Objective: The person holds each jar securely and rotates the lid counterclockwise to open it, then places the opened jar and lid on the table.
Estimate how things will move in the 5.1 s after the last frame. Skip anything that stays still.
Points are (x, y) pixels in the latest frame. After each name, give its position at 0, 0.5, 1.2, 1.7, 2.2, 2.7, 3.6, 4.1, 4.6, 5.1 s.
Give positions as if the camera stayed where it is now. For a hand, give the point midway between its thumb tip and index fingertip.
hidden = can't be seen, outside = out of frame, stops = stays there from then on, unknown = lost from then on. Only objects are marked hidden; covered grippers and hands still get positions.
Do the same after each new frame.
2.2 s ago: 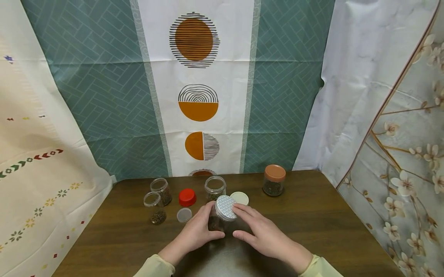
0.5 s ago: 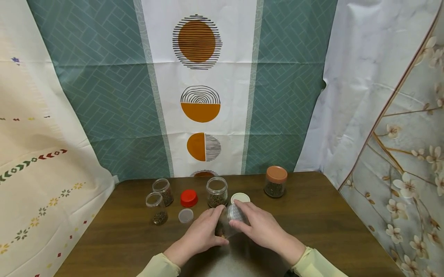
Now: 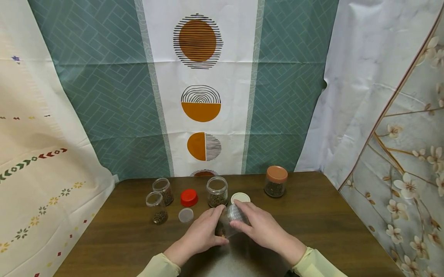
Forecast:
right hand: (231, 211) (231, 212) (232, 214) (231, 215) (231, 215) (232, 216) (233, 220) (232, 220) (233, 216) (233, 215)

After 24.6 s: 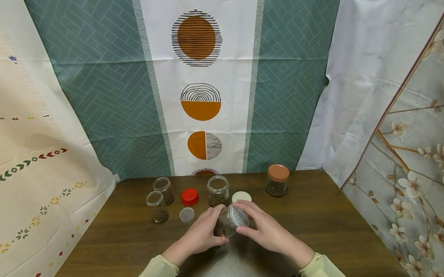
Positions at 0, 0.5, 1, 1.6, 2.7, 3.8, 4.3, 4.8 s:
gray and white checkered lid: (239, 215) (239, 215) (239, 215) (240, 216) (240, 215) (241, 219) (247, 217) (256, 220)
right hand: (232, 216) (232, 215) (233, 215) (232, 217) (232, 215) (232, 219) (238, 216) (246, 219)

